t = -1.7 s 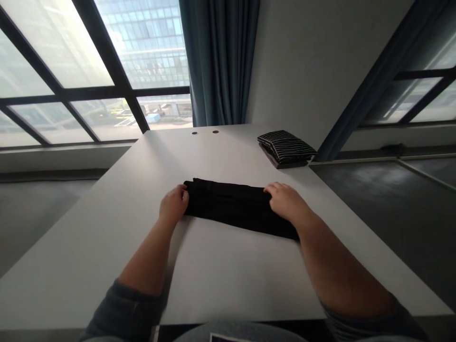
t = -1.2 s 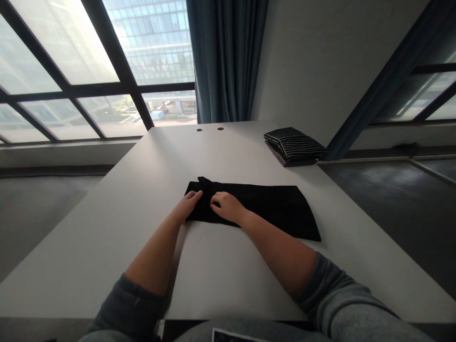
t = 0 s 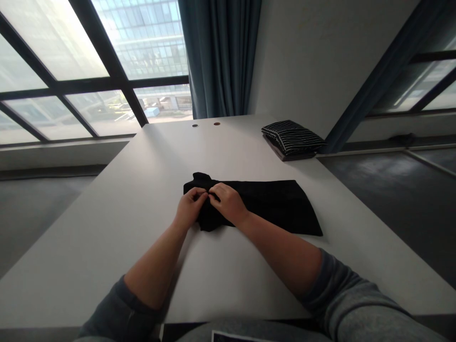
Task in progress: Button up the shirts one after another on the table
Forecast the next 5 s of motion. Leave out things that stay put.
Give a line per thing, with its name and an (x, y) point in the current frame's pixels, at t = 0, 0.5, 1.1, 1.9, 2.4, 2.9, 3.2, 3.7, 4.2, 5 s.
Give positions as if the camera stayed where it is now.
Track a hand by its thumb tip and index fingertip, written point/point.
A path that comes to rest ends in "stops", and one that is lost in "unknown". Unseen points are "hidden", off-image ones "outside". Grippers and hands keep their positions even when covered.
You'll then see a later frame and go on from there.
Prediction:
black trousers: (255, 201) (253, 202) (254, 201) (254, 202) (256, 202) (255, 202) (253, 201) (252, 201) (253, 202) (230, 208)
left hand: (207, 194)/(207, 194) (206, 197)/(206, 199) (209, 197)/(207, 200) (210, 198)/(208, 195) (213, 204)/(213, 197) (207, 196)/(208, 198) (206, 197)/(205, 196) (209, 195)/(206, 195) (206, 195)/(203, 197) (207, 197)/(201, 183)
right hand: (211, 195)/(208, 198) (212, 197)/(212, 199) (215, 196)/(217, 198) (215, 194)/(218, 195) (216, 184)/(218, 187) (213, 196)/(217, 199) (209, 197)/(216, 199) (209, 195)/(217, 196) (212, 197)/(213, 199) (231, 193)/(230, 191)

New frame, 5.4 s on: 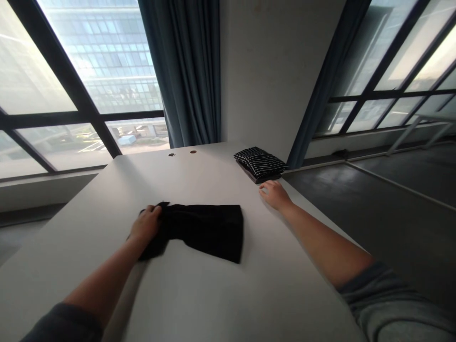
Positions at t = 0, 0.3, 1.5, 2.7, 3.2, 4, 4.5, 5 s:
black trousers: (196, 228) (113, 205) (118, 210) stops
black shirt with white stripes: (260, 161) (257, 159) (236, 297) (222, 292) (224, 293) (222, 297) stops
left hand: (160, 216)/(161, 213) (141, 206)/(133, 207) (175, 232)/(175, 221) (199, 237)/(197, 233) (196, 229)/(197, 231) (199, 233)/(198, 237) stops
right hand: (261, 190)/(259, 189) (260, 172)/(260, 165) (235, 199)/(240, 202) (206, 225)/(207, 228) (201, 227)/(200, 229) stops

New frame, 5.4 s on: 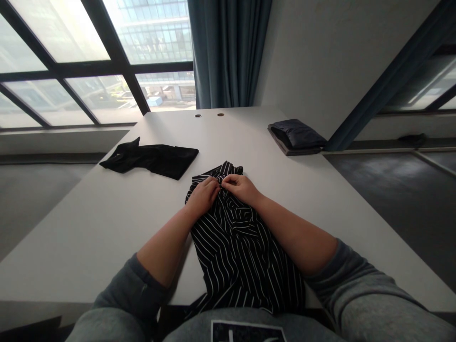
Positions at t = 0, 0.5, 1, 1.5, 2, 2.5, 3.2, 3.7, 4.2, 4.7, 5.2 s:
left hand: (219, 188)/(220, 191) (206, 181)/(207, 182) (227, 195)/(226, 191) (223, 191)/(221, 195) (221, 189)/(220, 191) (212, 182)/(212, 182) (231, 197)/(231, 197) (230, 195)/(224, 200) (227, 195)/(224, 198) (229, 195)/(224, 196) (239, 209)/(236, 209)
right hand: (222, 185)/(221, 187) (234, 172)/(235, 175) (229, 170)/(232, 173) (225, 193)/(226, 193) (226, 188)/(226, 190) (231, 185)/(233, 187) (230, 196)/(231, 198) (229, 199)/(226, 200) (229, 194)/(231, 196) (233, 196)/(235, 197) (241, 171)/(244, 175)

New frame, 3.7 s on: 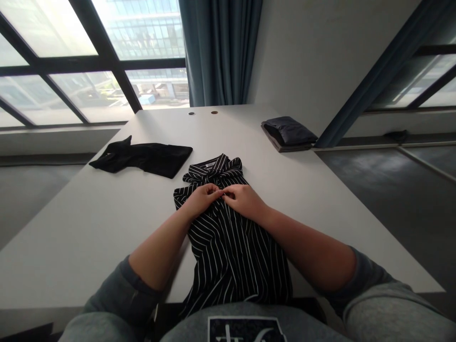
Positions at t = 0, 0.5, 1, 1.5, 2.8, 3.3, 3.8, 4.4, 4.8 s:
black shirt with white stripes: (232, 237) (233, 237) (233, 237) (230, 237) (227, 234) (228, 233) (227, 232) (225, 226) (225, 227)
left hand: (224, 192)/(218, 197) (222, 192)/(219, 195) (223, 192)/(218, 193) (234, 205)/(230, 205) (220, 188)/(222, 190) (219, 187)/(220, 191) (218, 188)/(221, 190) (202, 179)/(207, 174) (221, 189)/(224, 189)
right hand: (223, 196)/(221, 197) (223, 191)/(225, 193) (227, 193)/(229, 194) (234, 167)/(238, 171) (223, 186)/(223, 189) (224, 186)/(226, 190) (224, 185)/(224, 190) (239, 164)/(241, 170) (226, 179)/(232, 177)

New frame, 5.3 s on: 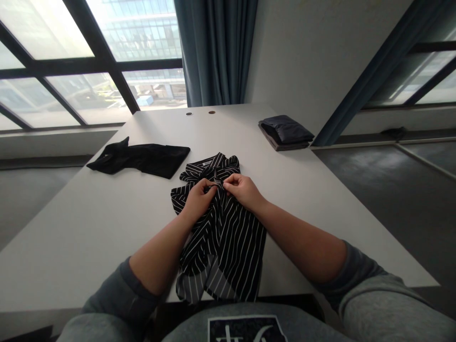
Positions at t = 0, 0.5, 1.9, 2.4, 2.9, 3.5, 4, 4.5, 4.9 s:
black shirt with white stripes: (222, 225) (222, 225) (223, 220) (211, 219) (210, 217) (135, 169) stops
navy trousers: (286, 128) (286, 128) (286, 128) (286, 128) (286, 128) (287, 125) (273, 102) (246, 265) (237, 257)
left hand: (216, 186)/(216, 188) (216, 191)/(218, 190) (182, 171)/(181, 173) (164, 168)/(164, 169) (210, 170)/(208, 169) (156, 164)/(153, 160) (174, 168)/(174, 159) (225, 185)/(213, 128) (208, 183)/(203, 173)
right hand: (223, 185)/(224, 186) (223, 187)/(223, 188) (244, 158)/(246, 162) (235, 190)/(236, 181) (228, 167)/(225, 159) (281, 139)/(287, 132) (294, 76)/(292, 79) (257, 121)/(265, 125) (235, 199)/(231, 190)

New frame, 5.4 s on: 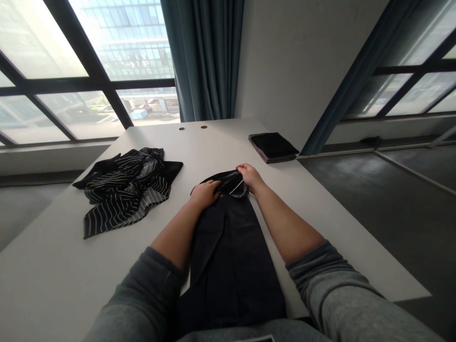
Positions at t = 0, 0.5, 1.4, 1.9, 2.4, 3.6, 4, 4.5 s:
navy trousers: (232, 256) (232, 259) (232, 260) (233, 259) (233, 259) (234, 260) (232, 261) (174, 199)
left hand: (220, 192)/(224, 183) (218, 190)/(215, 183) (213, 188)/(213, 188) (216, 189)/(214, 192) (217, 190)/(218, 185) (216, 194)/(216, 196) (222, 200)/(219, 189) (153, 142)/(150, 141)
right hand: (237, 168)/(236, 170) (222, 188)/(218, 187) (221, 188)/(219, 188) (220, 191)/(217, 190) (223, 183)/(220, 183) (222, 194)/(222, 194) (222, 183)/(221, 184) (244, 169)/(243, 163)

